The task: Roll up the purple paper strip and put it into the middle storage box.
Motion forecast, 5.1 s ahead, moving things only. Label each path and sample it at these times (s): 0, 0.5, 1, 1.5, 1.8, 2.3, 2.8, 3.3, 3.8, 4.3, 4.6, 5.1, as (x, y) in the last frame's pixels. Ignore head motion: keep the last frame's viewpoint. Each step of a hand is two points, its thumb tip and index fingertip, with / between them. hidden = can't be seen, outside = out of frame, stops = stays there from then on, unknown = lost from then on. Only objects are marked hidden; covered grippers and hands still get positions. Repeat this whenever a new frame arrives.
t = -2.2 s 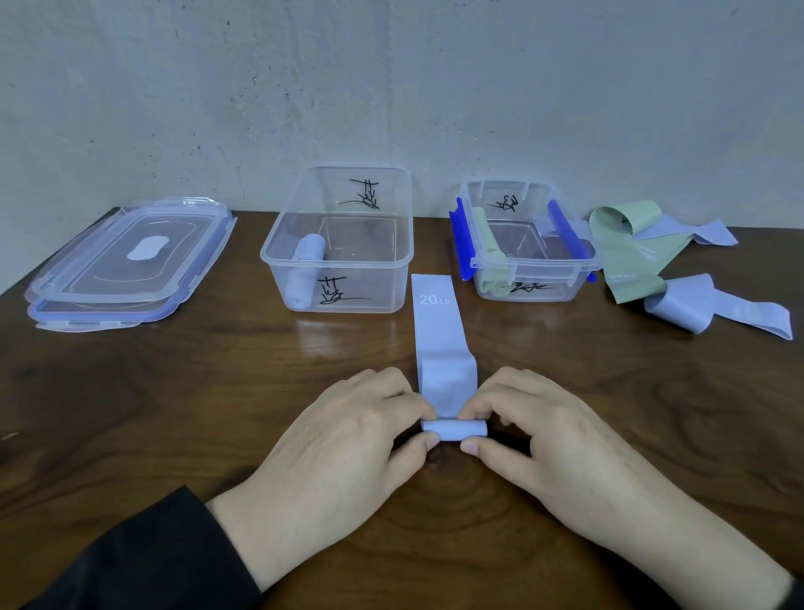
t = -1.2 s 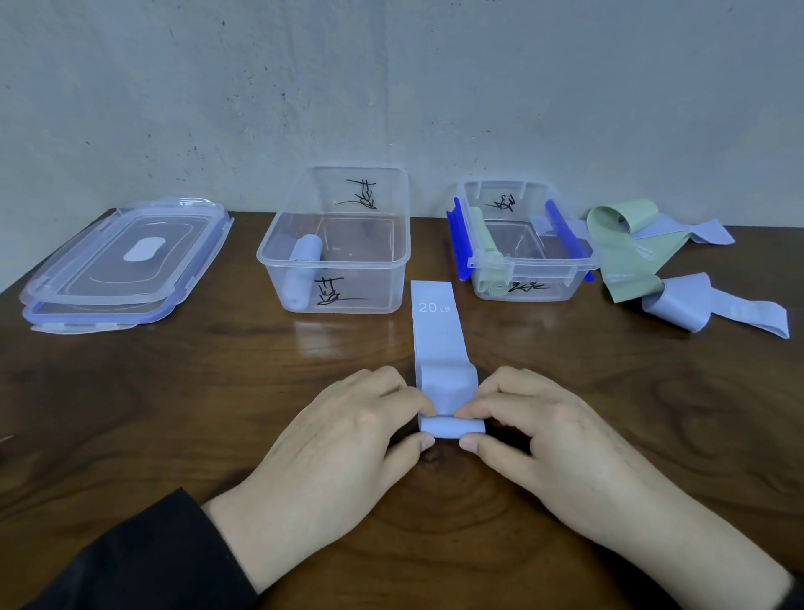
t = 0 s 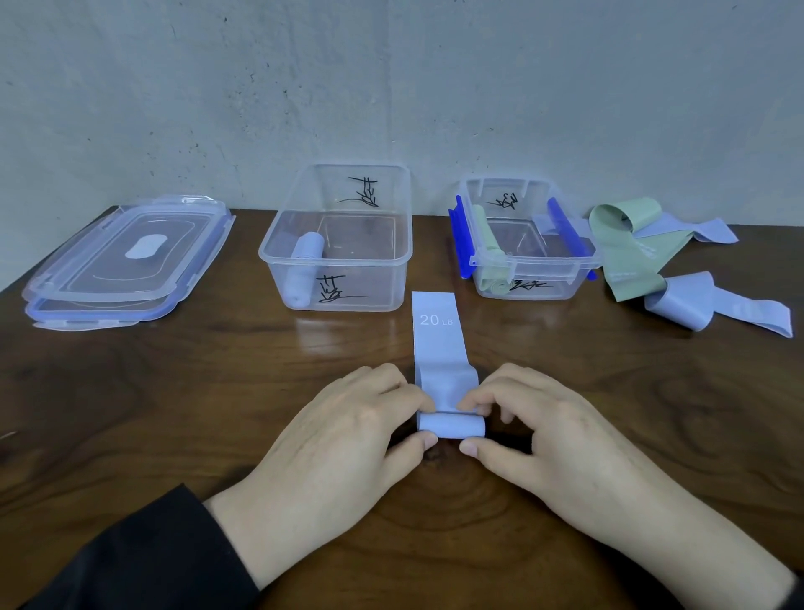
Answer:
purple 20 LB strip: (445, 376) (444, 377) (449, 379) (447, 381) (447, 382) (447, 382) (447, 383) (447, 388) (447, 391) (447, 395) (448, 398) (448, 402)

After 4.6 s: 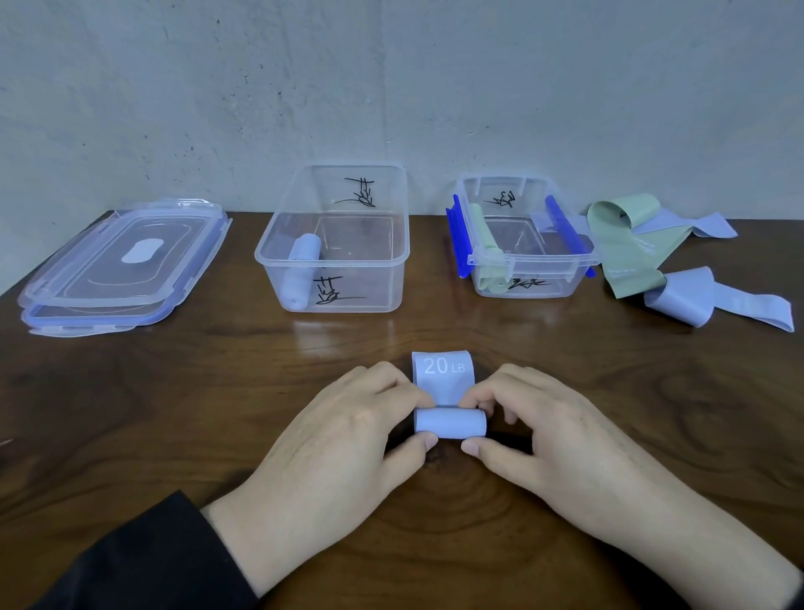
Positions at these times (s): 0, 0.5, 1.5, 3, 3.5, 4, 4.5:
purple 20 LB strip: (447, 399) (447, 402) (448, 407) (441, 382) (459, 358) (471, 369) (457, 355)
left hand: (434, 435)/(438, 413) (435, 443)/(432, 415) (435, 438)/(439, 402) (448, 406)/(445, 362) (456, 358)/(465, 307) (448, 376)/(486, 334) (447, 336)/(450, 361)
right hand: (465, 450)/(467, 430) (468, 438)/(454, 420) (466, 441)/(453, 416) (461, 383)/(440, 365) (464, 371)/(462, 343) (468, 371)/(470, 346) (468, 357)/(455, 344)

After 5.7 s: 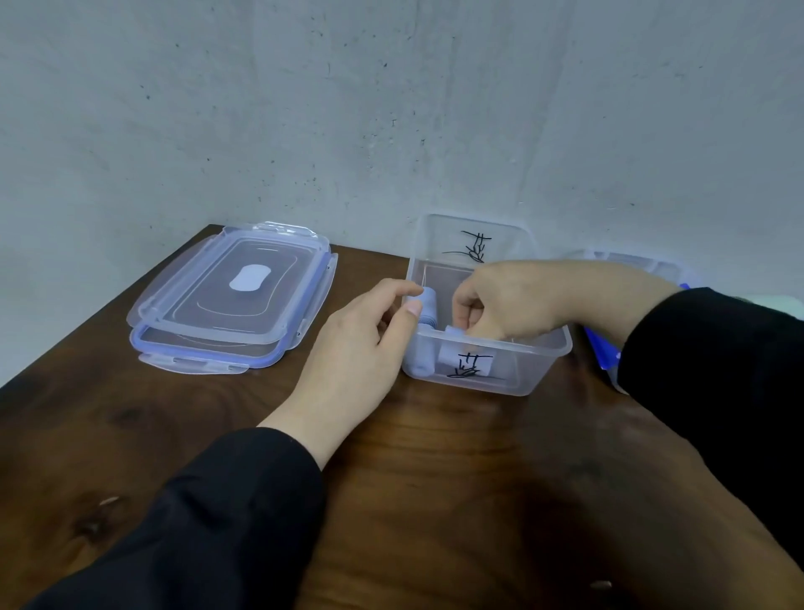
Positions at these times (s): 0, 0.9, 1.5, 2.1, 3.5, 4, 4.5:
purple 20 LB strip: outside outside outside outside outside (762, 422) (627, 492)
left hand: (411, 301)/(425, 292) (418, 299)/(420, 265) (758, 458)/(711, 523) (801, 501)/(741, 516) outside outside (615, 418)/(619, 396)
right hand: (460, 347)/(467, 341) (460, 308)/(470, 328) (743, 460)/(743, 520) outside (797, 416)/outside (689, 542)/(653, 503) (671, 512)/(661, 479)

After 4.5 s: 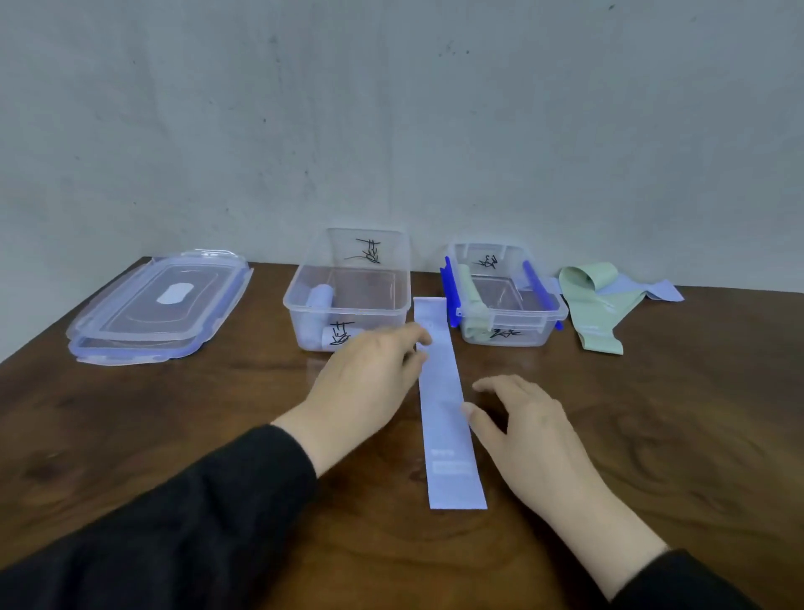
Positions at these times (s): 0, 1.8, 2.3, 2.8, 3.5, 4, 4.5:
purple 20 LB strip: (443, 400) (436, 397) (435, 395) (435, 393) stops
right hand: (465, 405)/(469, 389) (454, 494)/(451, 501) (452, 499)/(447, 504) (453, 490)/(448, 500) (454, 481)/(457, 483) (457, 468)/(445, 467) (454, 464)/(439, 463)

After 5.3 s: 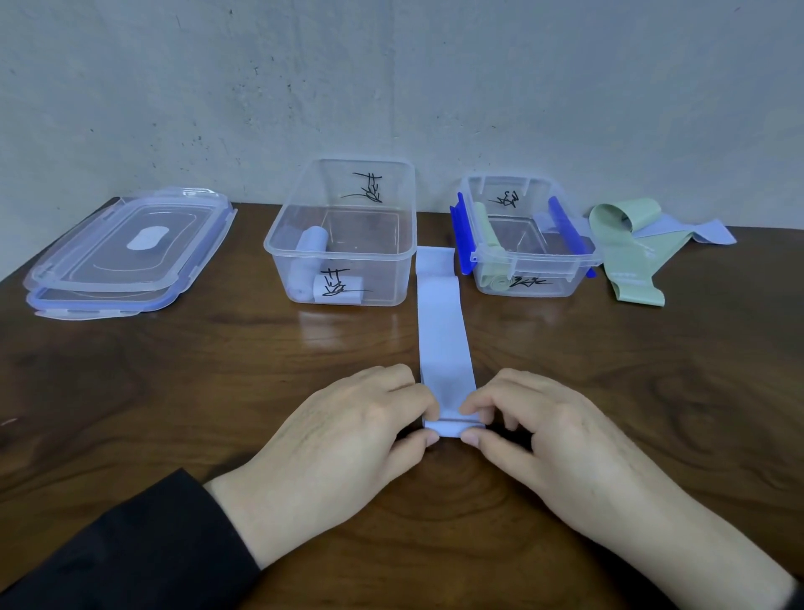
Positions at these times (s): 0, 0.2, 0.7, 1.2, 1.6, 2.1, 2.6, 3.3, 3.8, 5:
purple 20 LB strip: (445, 347) (444, 347) (444, 348) (444, 349) (444, 351) (443, 351) (444, 354) (444, 359) (445, 362) (446, 370)
left hand: (438, 431)/(434, 428) (438, 421)/(435, 425) (436, 424)/(435, 425) (443, 438)/(438, 418) (439, 420)/(436, 419) (433, 421)/(435, 415) (432, 423)/(433, 413) stops

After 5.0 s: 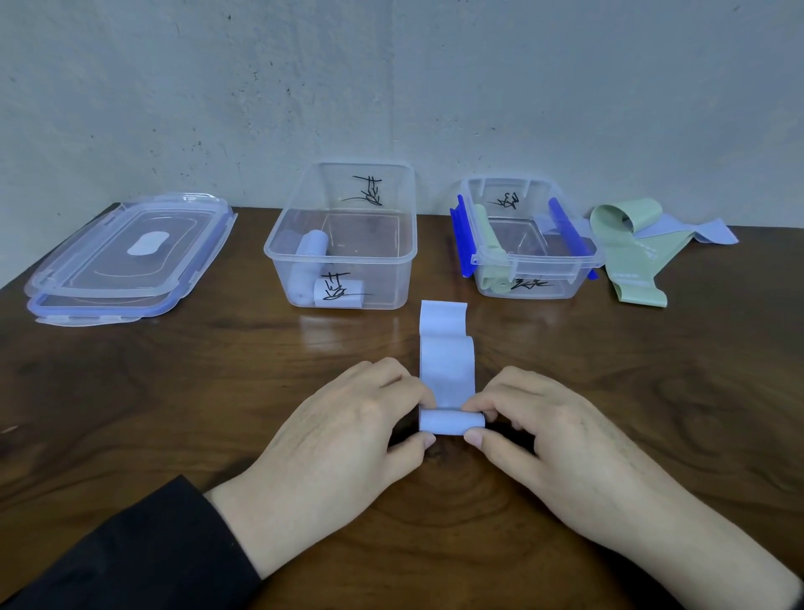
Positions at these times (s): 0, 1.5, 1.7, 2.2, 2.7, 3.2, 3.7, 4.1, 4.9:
purple 20 LB strip: (447, 374) (449, 386) (450, 387) (451, 391) (451, 394) (452, 396) (451, 393) (452, 385) (453, 369)
left hand: (437, 435)/(439, 412) (434, 433)/(434, 410) (439, 428)/(437, 408) (434, 430)/(434, 400) (436, 427)/(436, 402) (436, 432)/(437, 399) (431, 425)/(435, 395) (436, 403)/(437, 371) (439, 375)/(449, 346)
right hand: (469, 435)/(458, 423) (468, 441)/(462, 423) (467, 443)/(469, 428) (467, 442)/(465, 425) (470, 437)/(463, 421) (470, 435)/(468, 420) (469, 433)/(462, 410) (462, 419)/(459, 389) (465, 376)/(453, 347)

